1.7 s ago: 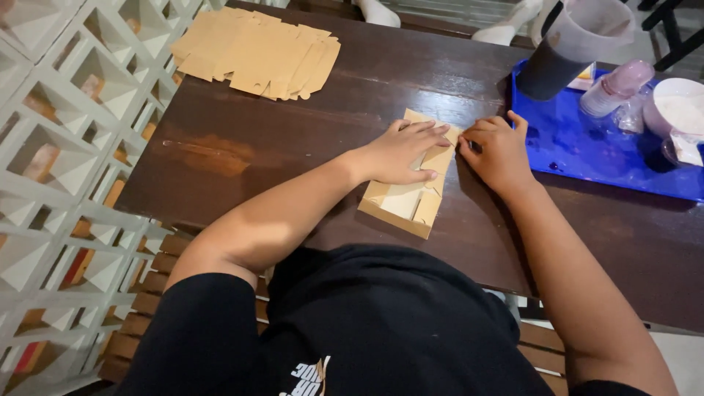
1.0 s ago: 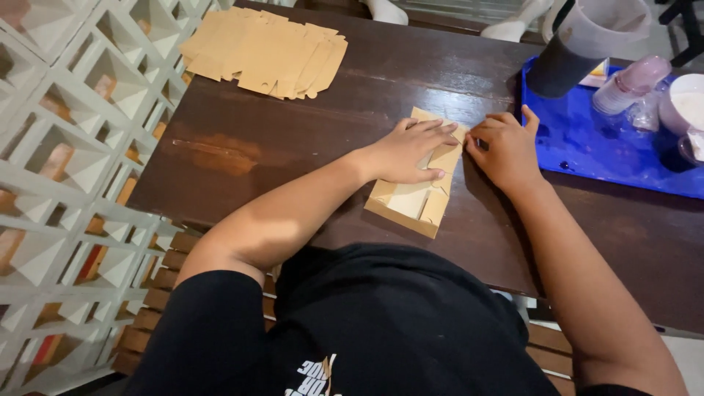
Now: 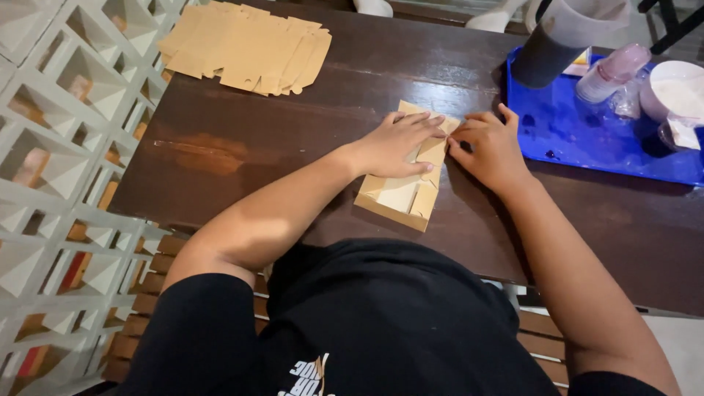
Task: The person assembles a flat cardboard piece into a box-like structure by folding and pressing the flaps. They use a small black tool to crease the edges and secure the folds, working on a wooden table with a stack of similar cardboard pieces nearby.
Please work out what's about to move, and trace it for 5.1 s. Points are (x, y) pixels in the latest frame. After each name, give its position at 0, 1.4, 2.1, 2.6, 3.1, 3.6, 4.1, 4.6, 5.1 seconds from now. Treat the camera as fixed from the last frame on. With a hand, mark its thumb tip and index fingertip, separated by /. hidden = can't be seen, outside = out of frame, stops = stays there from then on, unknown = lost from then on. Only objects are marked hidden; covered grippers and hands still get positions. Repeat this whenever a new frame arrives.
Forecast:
left hand: (431, 170)/(444, 138) (406, 124)/(408, 98) (397, 115)/(399, 99) (403, 120)/(400, 109) (400, 126)/(395, 82) (398, 128)/(400, 120) (409, 114)/(414, 107) (405, 113)/(413, 96) (400, 110)/(405, 98)
right hand: (450, 143)/(453, 144) (450, 142)/(452, 145) (446, 136)/(457, 117) (447, 140)/(459, 121) (449, 135)/(461, 122) (456, 134)/(461, 123) (451, 139)/(450, 113) (455, 143)/(451, 133) (464, 144)/(475, 153)

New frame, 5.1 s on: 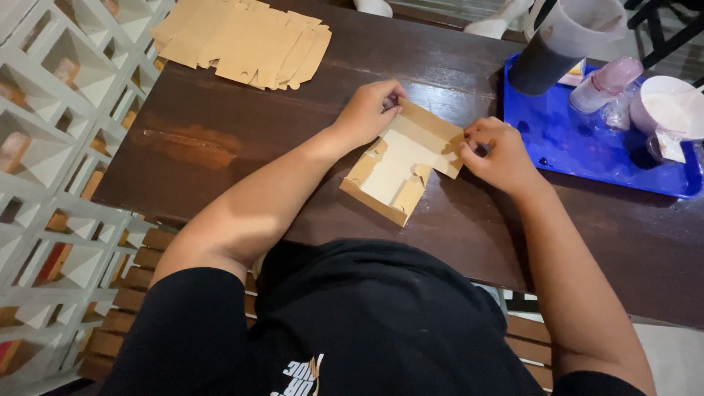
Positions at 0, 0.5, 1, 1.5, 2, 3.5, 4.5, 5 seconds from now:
partly folded brown cardboard box: (399, 163) (397, 162) (390, 166) (387, 168) (387, 170) (394, 174) (401, 172) (412, 172)
left hand: (399, 111)/(404, 99) (396, 108)/(403, 98) (397, 112)/(403, 100) (401, 118)/(405, 109) (402, 119)/(406, 111) (429, 175)/(427, 152) (430, 192)/(446, 171) (438, 213)/(448, 194)
right hand: (461, 148)/(472, 157) (468, 136)/(465, 131) (458, 157)/(438, 142) (456, 170)/(439, 155) (453, 162)/(444, 153) (444, 150)/(440, 138) (447, 147)/(452, 129) (451, 158)/(458, 146)

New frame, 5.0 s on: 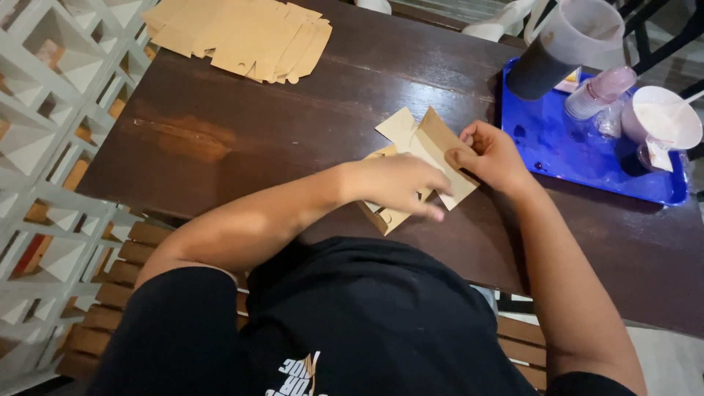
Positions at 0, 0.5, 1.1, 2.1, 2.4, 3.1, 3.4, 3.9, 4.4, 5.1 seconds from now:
partly folded brown cardboard box: (414, 171) (395, 175) (386, 175) (384, 140) (390, 133) stops
left hand: (440, 212)/(449, 193) (421, 141)/(426, 122) (391, 149)/(407, 131) (415, 154)/(421, 116) (419, 149)/(430, 112) (423, 145)/(429, 109) (421, 144)/(429, 112) stops
right hand: (452, 158)/(459, 146) (433, 169)/(438, 157) (430, 186)/(424, 166) (415, 174)/(419, 136) (417, 154)/(440, 115) (426, 148)/(439, 105) (432, 130)/(447, 98) (423, 162)/(445, 121) (426, 144)/(449, 107) (430, 139)/(447, 100)

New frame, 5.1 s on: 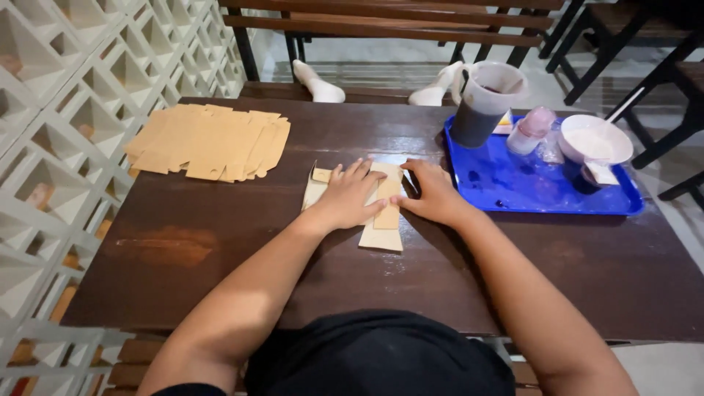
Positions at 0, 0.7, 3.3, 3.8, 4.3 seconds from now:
right hand: (395, 201)/(402, 165) (397, 209)/(403, 170) (396, 202)/(403, 172) (395, 204)/(392, 178) (389, 208)/(387, 185)

